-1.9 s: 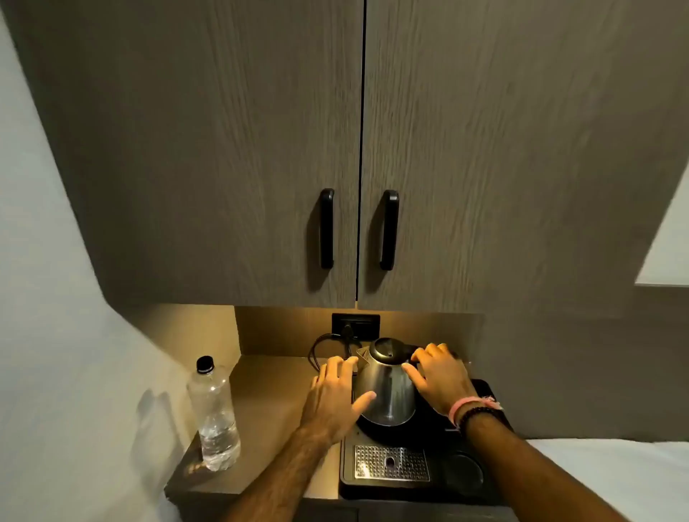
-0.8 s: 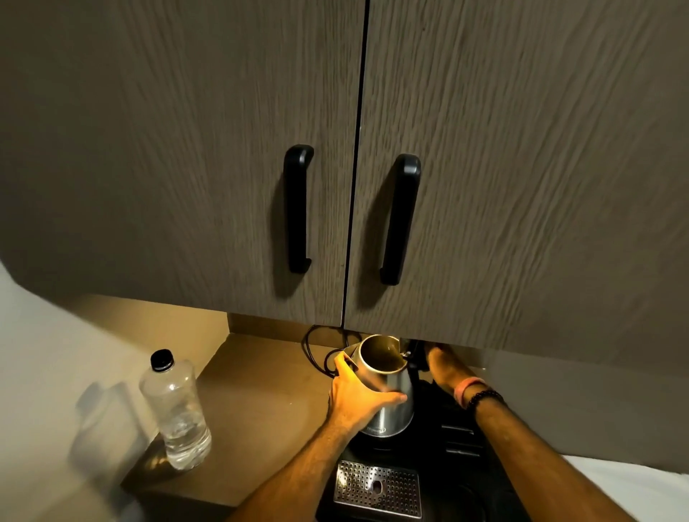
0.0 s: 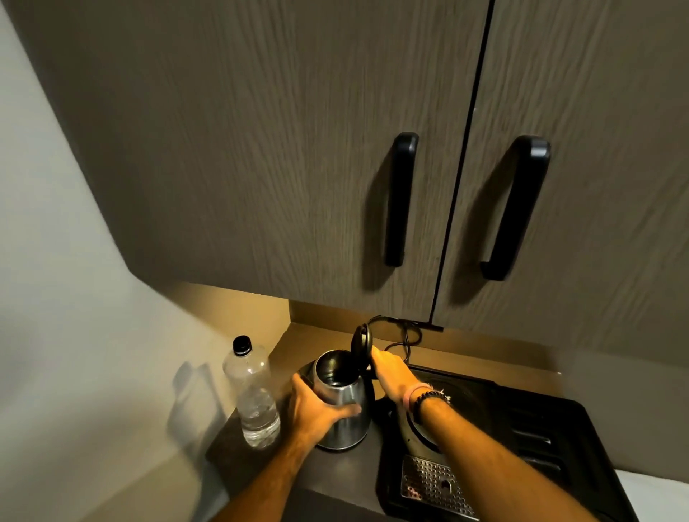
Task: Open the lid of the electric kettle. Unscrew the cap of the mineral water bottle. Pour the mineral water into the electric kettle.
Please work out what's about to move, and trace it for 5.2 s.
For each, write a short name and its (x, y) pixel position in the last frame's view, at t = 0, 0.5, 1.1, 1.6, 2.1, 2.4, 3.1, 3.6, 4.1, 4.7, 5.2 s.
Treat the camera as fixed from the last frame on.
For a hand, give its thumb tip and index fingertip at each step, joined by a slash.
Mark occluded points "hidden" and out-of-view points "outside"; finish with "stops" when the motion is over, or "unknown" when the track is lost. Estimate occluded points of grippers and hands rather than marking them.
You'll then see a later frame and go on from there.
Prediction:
clear plastic water bottle: (253, 394) (253, 394) (253, 399) (250, 389) (250, 389) (250, 389) (275, 419) (271, 407) (276, 409) (273, 412) (263, 425)
black bottle cap: (242, 344) (242, 344) (242, 342) (280, 393) (294, 449) stops
left hand: (366, 411)/(309, 371) (286, 356)/(274, 352) (255, 340)/(244, 336) (293, 396)/(281, 382) (298, 456)/(288, 441) (288, 405)/(227, 397) (298, 415)/(280, 362) (277, 425)/(272, 372) (283, 422)/(277, 370) (282, 425)/(275, 372) (293, 414)/(264, 369)
right hand: (364, 358)/(362, 354) (364, 368)/(362, 341) (357, 359)/(360, 343) (357, 355)/(357, 344) (359, 360)/(362, 335) stops

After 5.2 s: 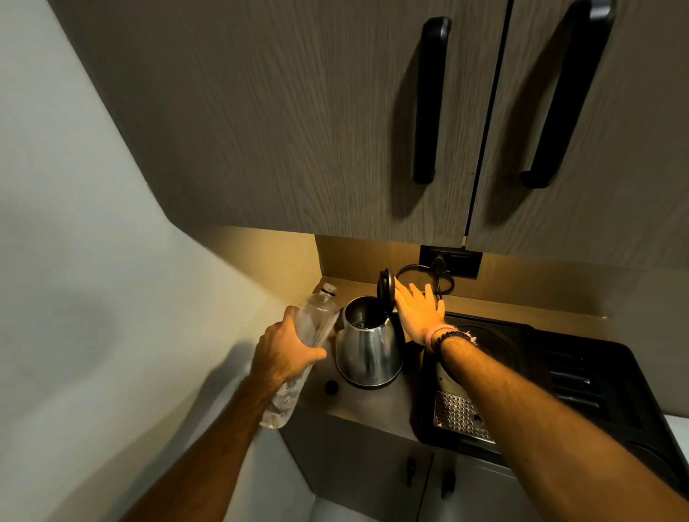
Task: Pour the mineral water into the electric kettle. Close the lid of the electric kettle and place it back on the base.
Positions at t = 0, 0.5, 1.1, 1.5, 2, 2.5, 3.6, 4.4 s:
stainless steel electric kettle: (369, 344) (369, 344) (369, 344) (369, 344) (369, 344) (369, 344) (372, 344) (390, 333)
clear plastic water bottle: (300, 353) (293, 331) stops
black bottle cap: (331, 387) (331, 387) (333, 386) (333, 352) (281, 288) stops
left hand: (328, 353)/(298, 314) (319, 326)/(277, 312) (330, 391)/(327, 382) (337, 357)/(334, 348) (291, 285)/(281, 279) (287, 284)/(281, 281) (370, 335)/(346, 301) (403, 335)/(351, 290)
right hand: (389, 298)/(395, 279) (387, 302)/(394, 280) (387, 303)/(394, 280) (386, 303)/(393, 281) (384, 302)/(393, 280) (384, 303)/(393, 281) (384, 313)/(396, 294) (422, 313)/(420, 296)

